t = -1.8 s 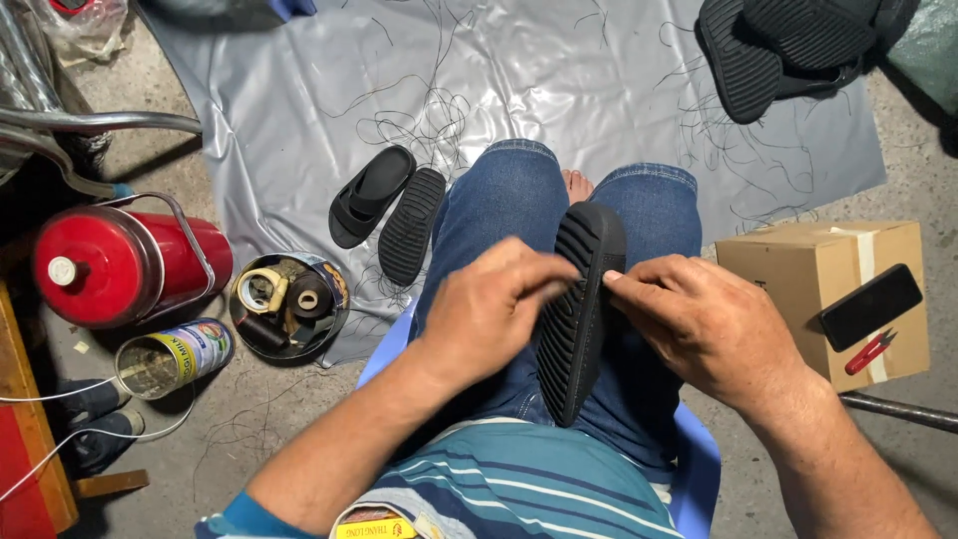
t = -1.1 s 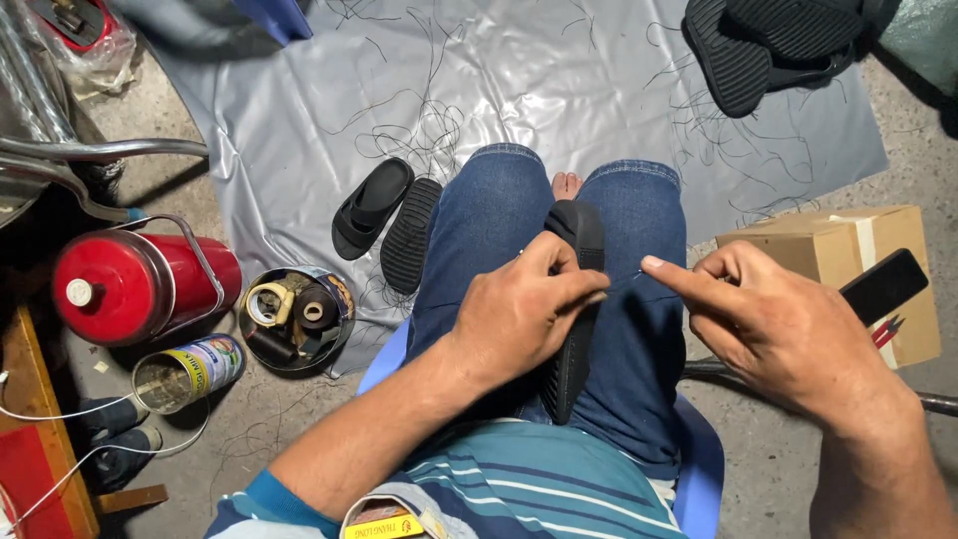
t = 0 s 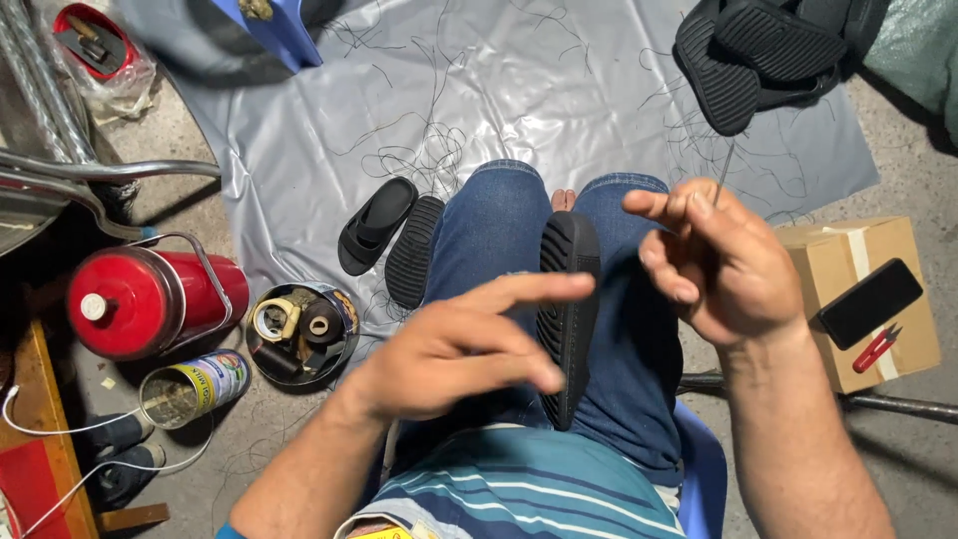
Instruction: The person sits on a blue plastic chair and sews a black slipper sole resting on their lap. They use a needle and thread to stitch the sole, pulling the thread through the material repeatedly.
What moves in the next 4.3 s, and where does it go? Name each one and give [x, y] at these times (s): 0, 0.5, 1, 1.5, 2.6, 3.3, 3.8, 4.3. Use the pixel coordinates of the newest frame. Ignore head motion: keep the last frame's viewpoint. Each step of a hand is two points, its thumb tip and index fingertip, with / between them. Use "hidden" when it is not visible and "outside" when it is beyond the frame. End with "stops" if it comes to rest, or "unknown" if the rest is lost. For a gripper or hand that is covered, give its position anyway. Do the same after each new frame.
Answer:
sewing needle (awl) with thread: [723, 172] [646, 234] [589, 280] [590, 274] [593, 277] [582, 270] [578, 272] [585, 278]
left hand: [537, 370]/[552, 385] [516, 314]/[565, 263] [526, 291]/[534, 233] [563, 307]/[568, 238] [578, 306]/[577, 242] [577, 302]/[573, 240] [543, 317]/[549, 314] [518, 292]/[579, 241]
right hand: [694, 201]/[683, 217] [694, 191]/[678, 200] [642, 307]/[599, 275] [643, 299]/[591, 270] [633, 292]/[601, 274] [602, 281]/[597, 267] [616, 299]/[589, 272] [631, 324]/[583, 269]

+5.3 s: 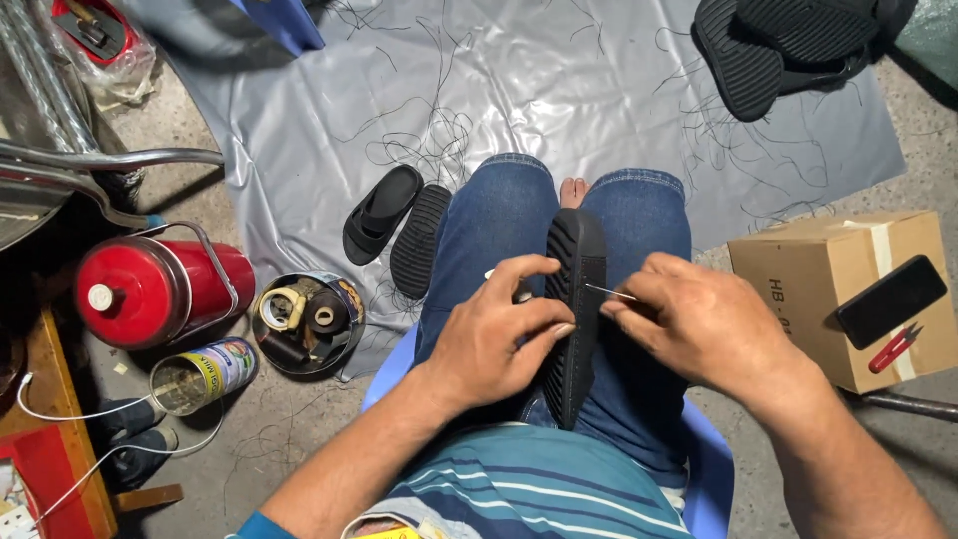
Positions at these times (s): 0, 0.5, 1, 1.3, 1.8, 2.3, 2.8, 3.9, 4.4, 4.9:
sewing needle (awl) with thread: [606, 290] [720, 167] [739, 204] [597, 268] [591, 265] [593, 265] [588, 265] [675, 277] [616, 279] [747, 152]
left hand: [564, 328]/[568, 321] [548, 341]/[575, 285] [411, 230]/[445, 230] [522, 283]/[533, 235] [571, 299]/[575, 234] [589, 295]/[587, 234] [526, 335]/[535, 327] [601, 273]/[607, 267] [571, 309]/[579, 292] [561, 338]/[577, 266]
right hand: [610, 312]/[637, 308] [685, 189]/[668, 204] [733, 217]/[708, 225] [652, 296]/[606, 262] [646, 288]/[593, 259] [615, 273]/[606, 260] [624, 287]/[595, 258] [660, 308]/[645, 222] [617, 306]/[633, 309] [713, 175]/[690, 194]

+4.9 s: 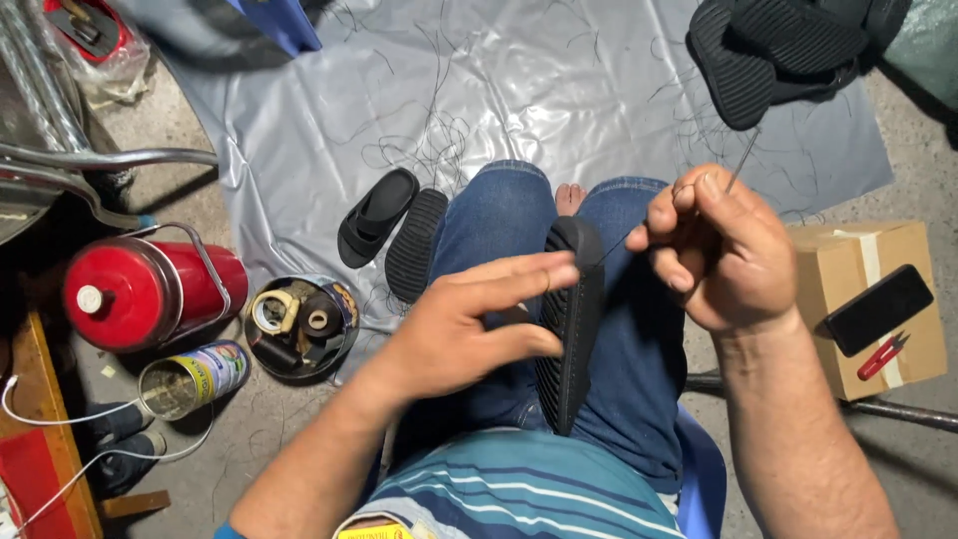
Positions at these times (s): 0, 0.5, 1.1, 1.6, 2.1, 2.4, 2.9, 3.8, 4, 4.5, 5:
black slipper with ribbed sole: [569, 323] [569, 323] [568, 316] [564, 309] [565, 311] [567, 312] [572, 320] [581, 336] [582, 340] [574, 324] [574, 325]
sewing needle (awl) with thread: [741, 162] [658, 219] [591, 265] [594, 256] [587, 260] [589, 260] [663, 242] [624, 279] [693, 205] [674, 154] hidden
left hand: [555, 346]/[571, 274] [396, 223]/[401, 255] [569, 302]/[573, 232] [587, 292]/[589, 226] [519, 328]/[527, 324] [546, 270]/[549, 243] [593, 297]/[595, 243] [566, 308]/[581, 262] [561, 329]/[571, 330] [538, 294]/[575, 251] [385, 238]/[380, 219]
right hand: [707, 184]/[684, 203] [761, 233]/[744, 197] [649, 279]/[594, 255] [626, 272]/[604, 249] [626, 287]/[595, 258] [626, 289]/[595, 258] [733, 292]/[671, 238] [618, 305]/[627, 301] [649, 244]/[637, 244] [628, 182]/[630, 199] [706, 278]/[668, 226]

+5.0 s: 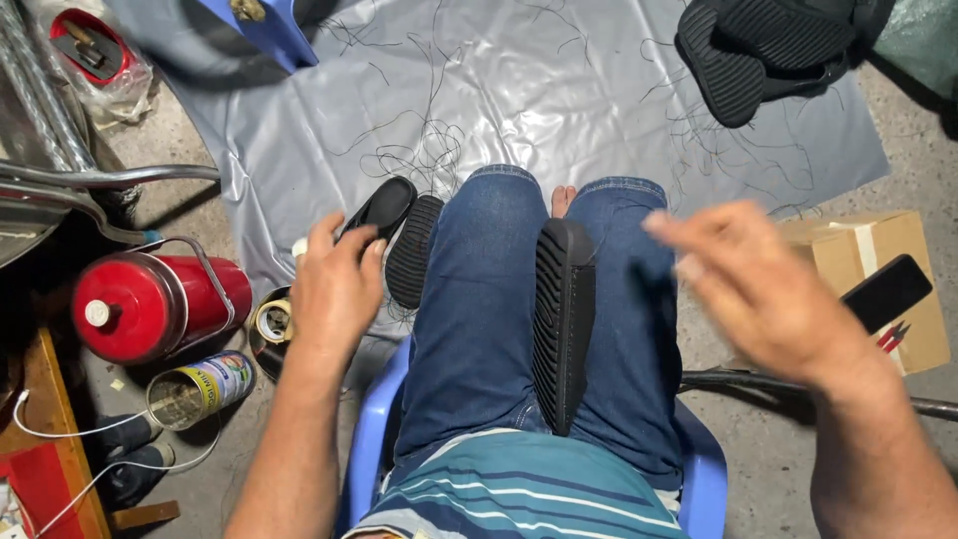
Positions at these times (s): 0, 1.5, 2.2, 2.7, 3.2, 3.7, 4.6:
black slipper with ribbed sole: [563, 325] [560, 319] [571, 328] [567, 331] [567, 329] [570, 329] [589, 312]
sewing needle (awl) with thread: hidden [582, 272] [582, 274] [578, 272] [644, 271] [630, 261] hidden
left hand: [378, 248]/[374, 230] [515, 317]/[522, 312] [568, 316]/[564, 271] [548, 289]/[545, 248] [555, 295]/[577, 245] [586, 272]/[590, 264] [589, 311]/[569, 231]
right hand: [688, 274]/[650, 225] [607, 292]/[589, 269] [605, 289]/[589, 276] [599, 288]/[583, 273] [707, 314]/[650, 265] [618, 271]/[625, 248] [607, 367]/[602, 362]

